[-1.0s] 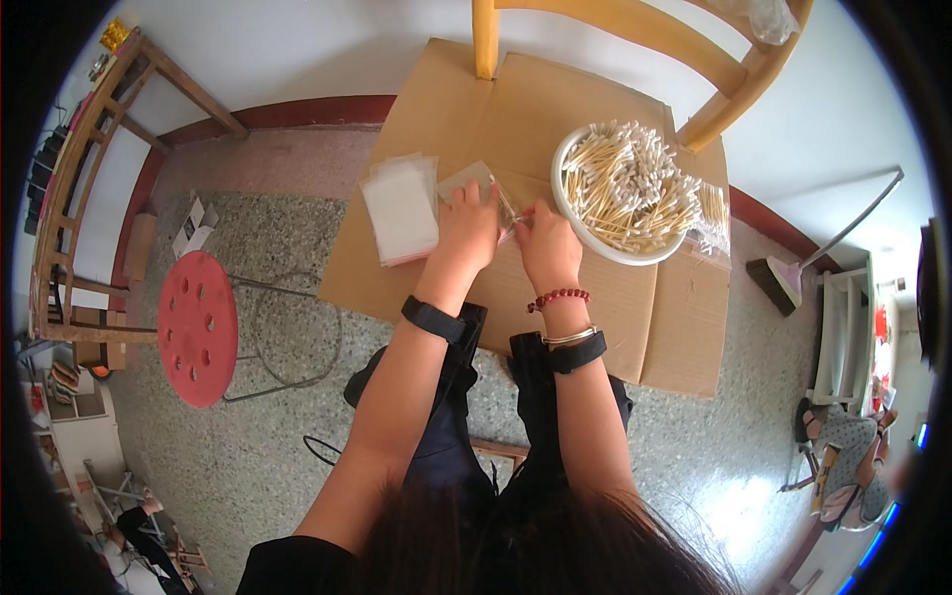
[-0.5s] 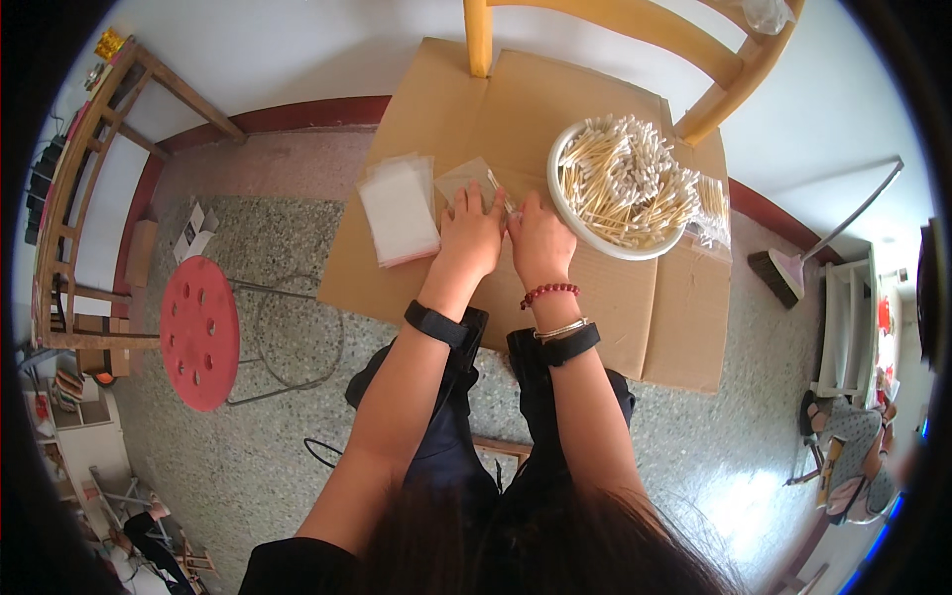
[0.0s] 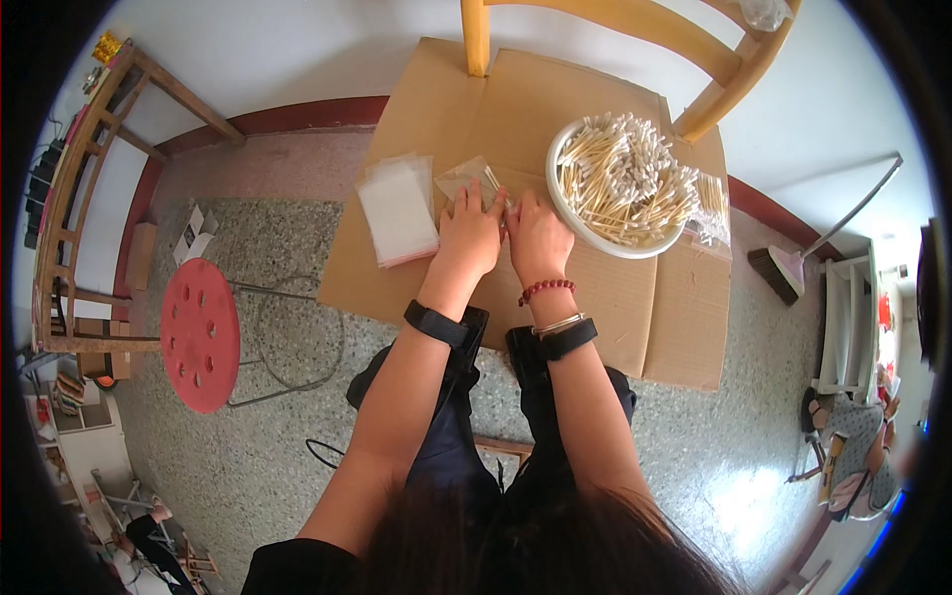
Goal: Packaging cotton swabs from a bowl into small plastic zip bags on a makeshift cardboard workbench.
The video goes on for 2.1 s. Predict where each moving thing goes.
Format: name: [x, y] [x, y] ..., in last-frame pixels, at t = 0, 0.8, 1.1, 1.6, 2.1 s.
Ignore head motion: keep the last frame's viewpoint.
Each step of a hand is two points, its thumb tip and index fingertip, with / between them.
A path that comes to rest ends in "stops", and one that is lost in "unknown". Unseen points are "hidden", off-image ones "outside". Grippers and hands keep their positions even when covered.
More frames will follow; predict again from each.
small clear zip bag: [474, 195] [489, 191] [493, 182] [499, 176] [499, 176]
small bunch of cotton swabs: [497, 187] [508, 188] [514, 182] [519, 175] hidden
wooden cotton swab: hidden hidden [612, 212] [641, 185] [572, 165]
left hand: [499, 227]/[500, 190] [516, 207]/[508, 182] [500, 206]/[509, 168] [494, 185]/[499, 147] [559, 168]/[564, 152]
right hand: [509, 215]/[525, 212] [569, 190]/[565, 172] [615, 214]/[607, 196] [631, 176]/[625, 169] [568, 168]/[574, 153]

